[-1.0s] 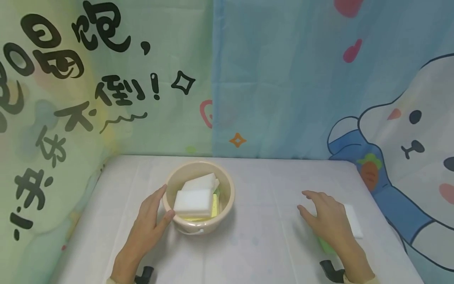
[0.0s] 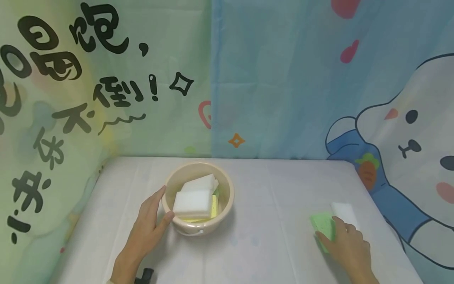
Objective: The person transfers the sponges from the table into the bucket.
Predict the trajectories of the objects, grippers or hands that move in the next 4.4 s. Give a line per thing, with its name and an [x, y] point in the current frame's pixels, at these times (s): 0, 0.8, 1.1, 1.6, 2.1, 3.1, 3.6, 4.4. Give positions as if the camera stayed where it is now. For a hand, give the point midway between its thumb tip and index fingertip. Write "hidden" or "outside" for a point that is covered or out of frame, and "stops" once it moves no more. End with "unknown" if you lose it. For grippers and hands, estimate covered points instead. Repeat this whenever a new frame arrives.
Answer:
green sponge: [328, 233] [325, 230] [321, 224] [305, 208] [289, 194] [234, 162] [203, 167] [193, 178]
right hand: [333, 220] [334, 220] [330, 215] [314, 202] [299, 190] [249, 162] [219, 164] [208, 176]

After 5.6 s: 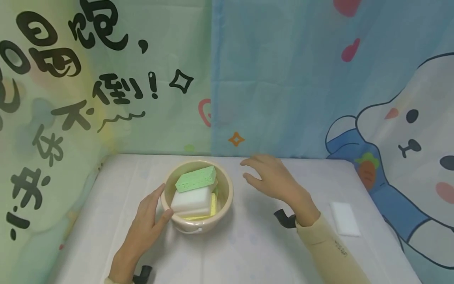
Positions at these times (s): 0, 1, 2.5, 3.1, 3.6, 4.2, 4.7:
white sponge: [345, 219] hidden [342, 216] [328, 204] [311, 195] [290, 190] [276, 186]
right hand: [257, 169] [317, 185] [349, 211] [335, 200] [318, 191] [301, 185] [288, 181]

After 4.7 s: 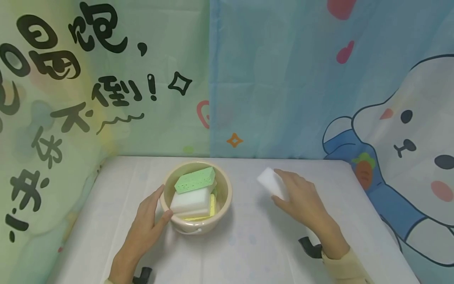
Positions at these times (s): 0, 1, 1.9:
white sponge: [275, 185] [200, 185] [188, 201]
right hand: [286, 181] [218, 182] [206, 194]

